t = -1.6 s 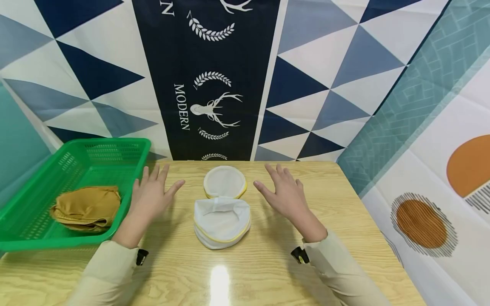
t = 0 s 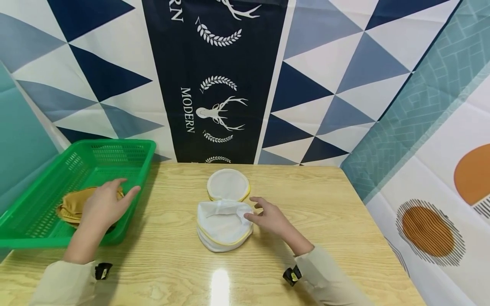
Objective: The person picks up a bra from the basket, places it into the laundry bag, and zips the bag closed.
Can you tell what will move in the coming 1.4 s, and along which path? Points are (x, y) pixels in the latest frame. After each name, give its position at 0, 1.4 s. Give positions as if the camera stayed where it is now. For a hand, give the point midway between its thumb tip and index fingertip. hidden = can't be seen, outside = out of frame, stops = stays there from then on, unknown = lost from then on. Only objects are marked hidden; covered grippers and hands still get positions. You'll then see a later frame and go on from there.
mustard yellow bra: (80, 206) (100, 207)
left hand: (141, 183) (103, 191)

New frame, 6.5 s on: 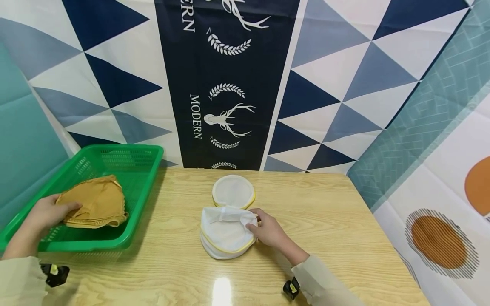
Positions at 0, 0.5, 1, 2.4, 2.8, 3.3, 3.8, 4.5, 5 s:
mustard yellow bra: hidden hidden hidden (110, 183) (120, 181) (129, 180) (138, 181) (149, 181) (154, 183)

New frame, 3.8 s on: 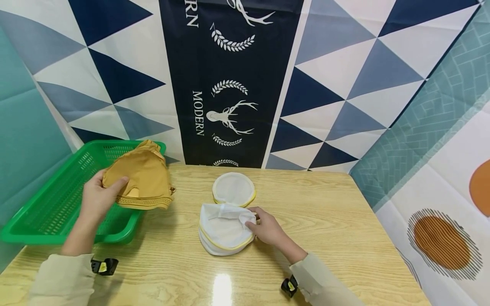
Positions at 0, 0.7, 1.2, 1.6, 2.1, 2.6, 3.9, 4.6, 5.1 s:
mustard yellow bra: (140, 177) (151, 177) (156, 179) (163, 180) (173, 182) (185, 184) (204, 193) (215, 201) (217, 207)
white mesh laundry bag with yellow zipper: (227, 224) (227, 223) (227, 223) (227, 223) (227, 223) (227, 224) (230, 230) (228, 237) (228, 239)
left hand: (132, 175) (143, 175) (147, 175) (154, 175) (166, 176) (177, 178) (198, 184) (208, 190) (210, 197)

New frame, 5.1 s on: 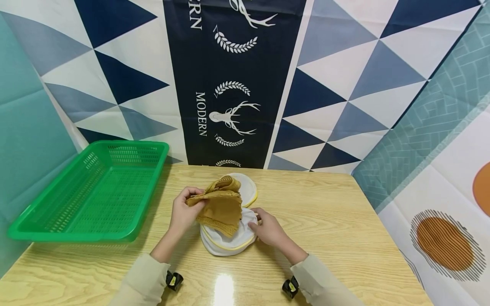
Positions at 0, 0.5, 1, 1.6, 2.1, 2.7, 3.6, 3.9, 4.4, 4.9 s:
mustard yellow bra: (219, 207) (220, 212) (223, 215) (227, 217) (229, 218) stops
left hand: (212, 197) (211, 203) (215, 204) (221, 207) (224, 209) (224, 210) (227, 208) stops

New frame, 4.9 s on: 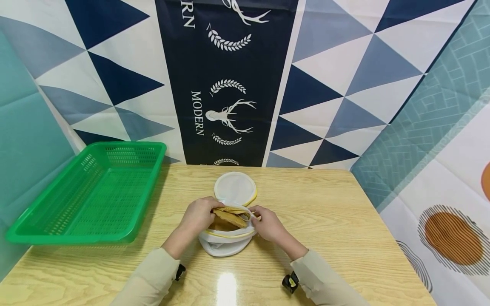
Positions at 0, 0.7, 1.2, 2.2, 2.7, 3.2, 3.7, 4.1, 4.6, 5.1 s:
left hand: (226, 210) (228, 211) (230, 205) (205, 202) (210, 208) (209, 210) (209, 209) (210, 205) (216, 211) (216, 214)
right hand: (257, 215) (257, 214) (255, 210) (254, 210) (254, 211) (254, 208) (248, 207) (246, 213) (245, 219) (245, 219)

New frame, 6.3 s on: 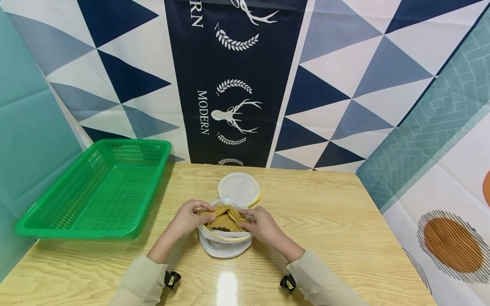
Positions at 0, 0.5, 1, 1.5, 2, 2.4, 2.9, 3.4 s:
left hand: (222, 215) (222, 221) (225, 224) (223, 225) (223, 225) (227, 216) (226, 220) (218, 210)

